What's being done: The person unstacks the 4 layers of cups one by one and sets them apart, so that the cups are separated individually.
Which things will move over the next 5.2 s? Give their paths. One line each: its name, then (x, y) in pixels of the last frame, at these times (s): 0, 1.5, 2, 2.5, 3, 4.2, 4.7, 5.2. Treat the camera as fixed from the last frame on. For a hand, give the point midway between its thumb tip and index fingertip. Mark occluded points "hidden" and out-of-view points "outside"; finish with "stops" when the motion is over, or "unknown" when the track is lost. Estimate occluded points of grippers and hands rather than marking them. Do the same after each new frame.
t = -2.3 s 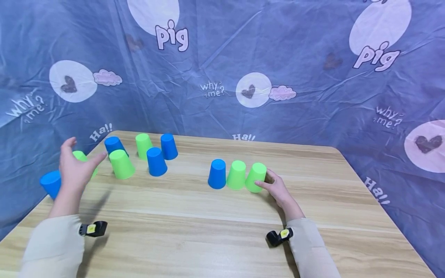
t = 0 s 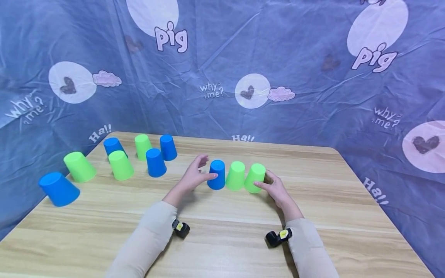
blue plastic cup: (216, 175) (203, 174) (183, 172) (158, 178) (127, 183) (101, 189) stops
left hand: (216, 165) (207, 166) (183, 164) (156, 168) (120, 174) (93, 180) (92, 180) (89, 178)

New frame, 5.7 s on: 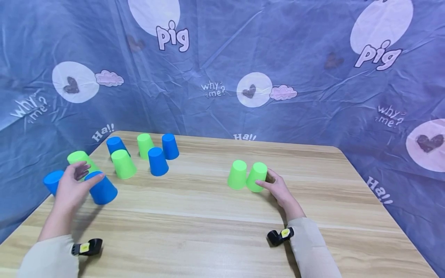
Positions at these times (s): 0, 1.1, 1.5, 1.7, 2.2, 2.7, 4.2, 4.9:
left hand: (91, 167) (131, 142) (159, 140) (173, 142) (196, 147) (218, 154) (244, 171) (240, 167)

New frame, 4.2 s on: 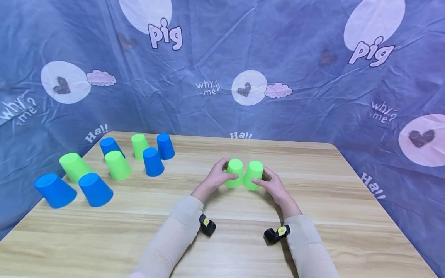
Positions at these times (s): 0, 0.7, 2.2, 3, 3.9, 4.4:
green plastic cup: (234, 174) (230, 171) (191, 170) (159, 174) (142, 183) (141, 187)
left hand: (240, 169) (236, 166) (193, 164) (159, 167) (141, 176) (139, 180)

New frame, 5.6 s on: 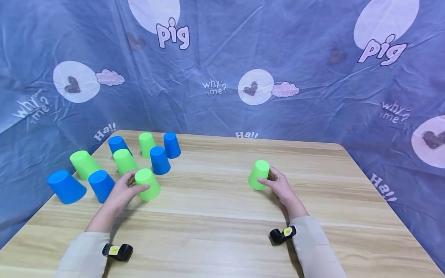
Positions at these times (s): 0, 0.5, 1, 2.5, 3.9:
green plastic cup: (259, 175) (258, 174) (253, 171) (201, 156) (184, 164)
right hand: (265, 173) (264, 172) (259, 168) (203, 154) (186, 161)

